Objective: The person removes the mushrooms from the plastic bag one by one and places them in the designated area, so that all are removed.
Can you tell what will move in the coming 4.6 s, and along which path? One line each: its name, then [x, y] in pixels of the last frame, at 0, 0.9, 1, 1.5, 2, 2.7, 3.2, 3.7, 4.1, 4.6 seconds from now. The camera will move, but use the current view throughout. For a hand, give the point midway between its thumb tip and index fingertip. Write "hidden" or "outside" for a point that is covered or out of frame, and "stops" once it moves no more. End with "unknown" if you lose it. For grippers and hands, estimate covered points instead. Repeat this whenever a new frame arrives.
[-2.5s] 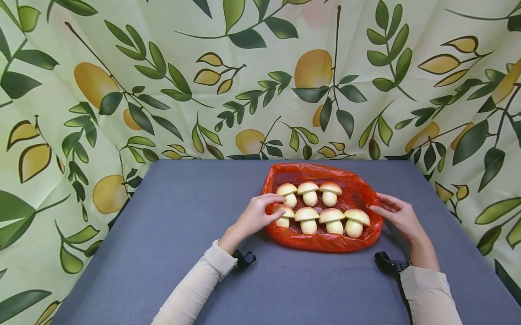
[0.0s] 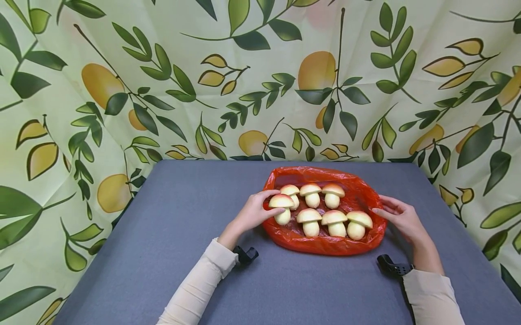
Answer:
toy mushroom with reddish cap: [282, 208] [270, 199] [268, 199] [257, 195] [250, 193] [245, 192] stops
left hand: [285, 202] [272, 193] [270, 193] [259, 189] [250, 187] [246, 186] stops

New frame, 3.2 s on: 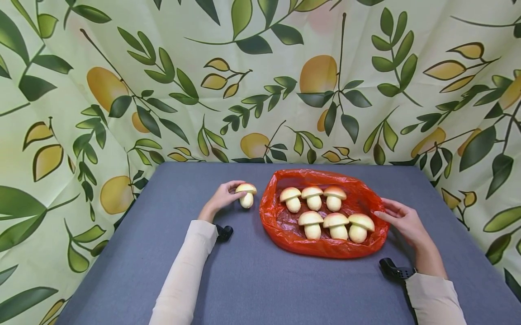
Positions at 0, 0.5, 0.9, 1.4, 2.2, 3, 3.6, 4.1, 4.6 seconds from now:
left hand: [248, 189] [247, 187] [246, 187] [246, 187] [246, 182] [255, 181] [269, 191] [288, 205] [307, 215]

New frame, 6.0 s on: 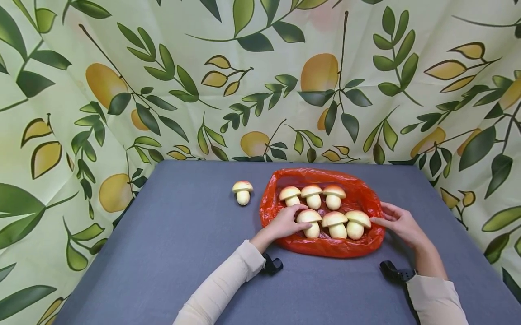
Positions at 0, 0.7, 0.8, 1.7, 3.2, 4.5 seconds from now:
toy mushroom with reddish cap: [310, 223] [283, 210] [280, 208] [253, 199] [226, 190] [221, 192]
left hand: [314, 218] [284, 204] [279, 203] [252, 195] [226, 185] [222, 186]

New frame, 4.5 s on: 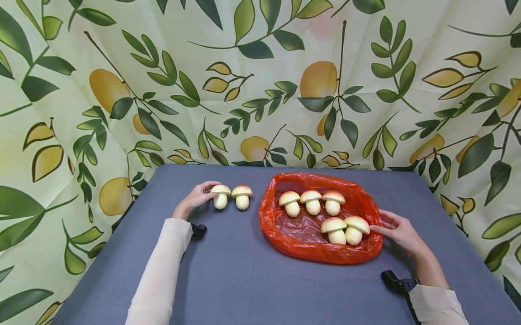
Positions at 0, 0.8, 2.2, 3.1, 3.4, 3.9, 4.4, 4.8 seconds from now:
left hand: [221, 190] [222, 190] [220, 185] [243, 193] [258, 199] [283, 210] [298, 213] [308, 216]

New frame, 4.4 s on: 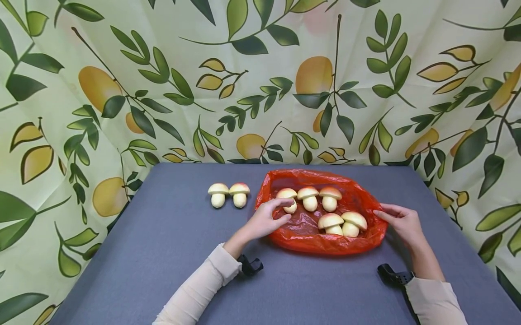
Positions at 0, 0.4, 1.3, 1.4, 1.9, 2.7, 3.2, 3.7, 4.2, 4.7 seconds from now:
toy mushroom with reddish cap: [331, 224] [331, 224] [331, 224] [331, 224] [332, 225] [331, 226] [330, 224] [329, 220] [328, 215] [324, 216]
left hand: [295, 211] [305, 213] [328, 220] [329, 220] [335, 221] [335, 221] [334, 218] [332, 213] [331, 208] [328, 208]

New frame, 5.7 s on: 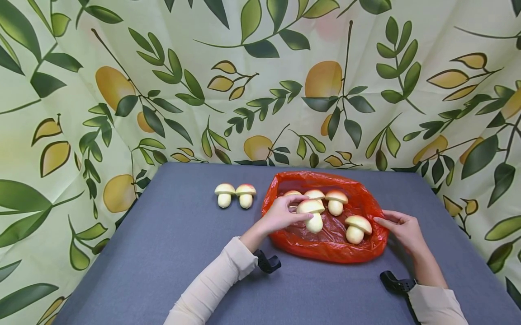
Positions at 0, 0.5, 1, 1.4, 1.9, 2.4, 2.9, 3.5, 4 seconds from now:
toy mushroom with reddish cap: [312, 214] [299, 207] [287, 199] [277, 195] [261, 192] [248, 189] [234, 188] [219, 188] [209, 191]
left hand: [315, 208] [301, 201] [288, 192] [278, 188] [262, 186] [247, 184] [234, 182] [217, 183] [208, 185]

